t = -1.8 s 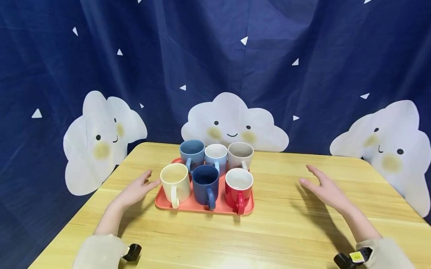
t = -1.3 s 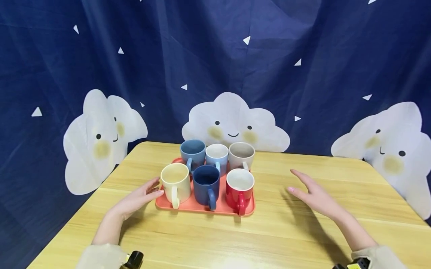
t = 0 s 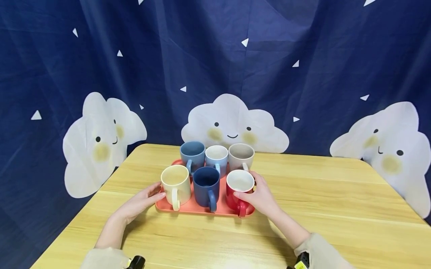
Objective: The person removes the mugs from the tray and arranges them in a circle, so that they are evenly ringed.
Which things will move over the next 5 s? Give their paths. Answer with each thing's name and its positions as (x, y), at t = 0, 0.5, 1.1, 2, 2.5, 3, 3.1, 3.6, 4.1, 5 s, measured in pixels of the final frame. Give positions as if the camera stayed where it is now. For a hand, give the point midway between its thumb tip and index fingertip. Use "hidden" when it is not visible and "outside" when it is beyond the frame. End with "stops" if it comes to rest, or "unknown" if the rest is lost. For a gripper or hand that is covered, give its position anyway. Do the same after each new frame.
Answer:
red mug with white interior: (240, 190) (238, 191) (237, 192) (265, 184) (294, 182) (313, 178) (314, 175) stops
right hand: (240, 182) (237, 183) (236, 186) (267, 178) (298, 176) (318, 170) (319, 169) (318, 166) (317, 165) (327, 153)

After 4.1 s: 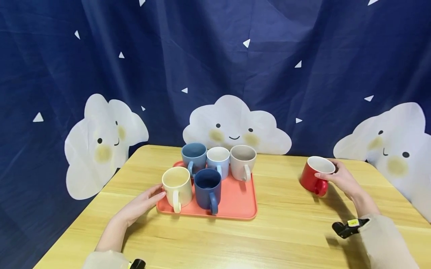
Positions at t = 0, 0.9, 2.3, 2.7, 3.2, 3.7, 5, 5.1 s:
navy blue mug: (208, 189) (208, 189) (208, 189) (208, 189) (208, 189) (208, 191) (236, 190) (243, 192)
right hand: (320, 167) (330, 155) (230, 172) (214, 177) (209, 180) (206, 183) (236, 181) (243, 181)

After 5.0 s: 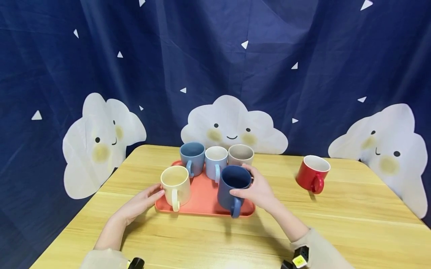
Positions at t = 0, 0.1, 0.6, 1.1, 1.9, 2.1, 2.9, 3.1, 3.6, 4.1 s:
navy blue mug: (234, 188) (241, 190) (275, 186) (288, 184) (292, 180) stops
right hand: (235, 179) (242, 179) (277, 177) (290, 176) (295, 172) (295, 173) (299, 172) (300, 168) (269, 161) (223, 164)

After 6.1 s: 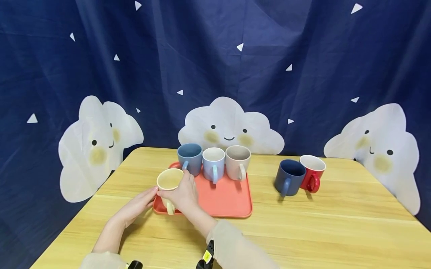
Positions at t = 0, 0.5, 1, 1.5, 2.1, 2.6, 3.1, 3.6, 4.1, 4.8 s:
pale yellow mug: (172, 189) (172, 191) (184, 186) (213, 179) (249, 171) (303, 175) (348, 189) (350, 192) (347, 189) (341, 187)
right hand: (169, 181) (169, 183) (182, 180) (212, 171) (250, 163) (307, 167) (355, 180) (356, 185) (351, 182) (348, 180)

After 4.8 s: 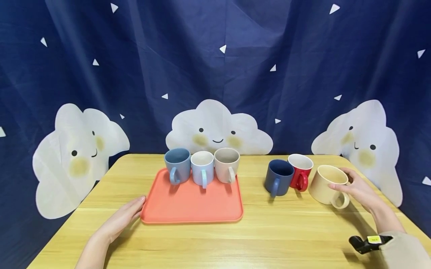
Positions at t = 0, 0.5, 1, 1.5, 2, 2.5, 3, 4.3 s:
right hand: (335, 177) (332, 175) (336, 170) (335, 156) (291, 147) (252, 154) (233, 169) (230, 175)

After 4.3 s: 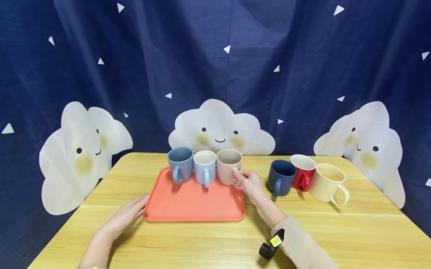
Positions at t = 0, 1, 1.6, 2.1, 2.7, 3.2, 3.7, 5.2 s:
gray-beige mug: (229, 167) (244, 175) (289, 189) (322, 201) (331, 203) (334, 202) stops
right hand: (233, 174) (257, 186) (310, 208) (341, 219) (349, 220) (357, 221) (360, 220) (258, 166)

